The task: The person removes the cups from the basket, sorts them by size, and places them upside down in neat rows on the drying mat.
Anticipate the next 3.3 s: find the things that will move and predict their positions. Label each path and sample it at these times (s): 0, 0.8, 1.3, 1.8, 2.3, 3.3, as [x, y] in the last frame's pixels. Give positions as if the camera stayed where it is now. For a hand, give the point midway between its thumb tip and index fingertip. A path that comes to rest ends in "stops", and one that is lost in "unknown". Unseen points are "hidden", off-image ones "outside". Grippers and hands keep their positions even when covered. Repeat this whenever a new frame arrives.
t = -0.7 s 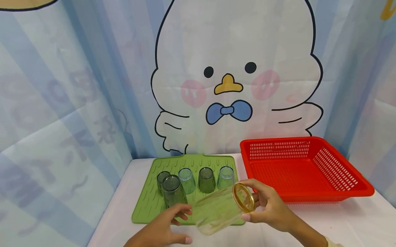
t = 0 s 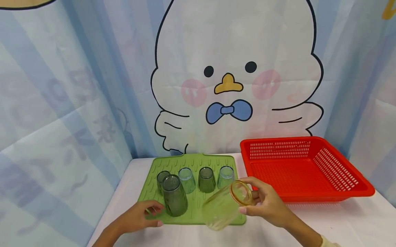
tall yellow glass: [227, 205] [222, 203] [210, 196] [205, 195] stops
right hand: [238, 193] [226, 192] [211, 186] [204, 185] [203, 183] [207, 183]

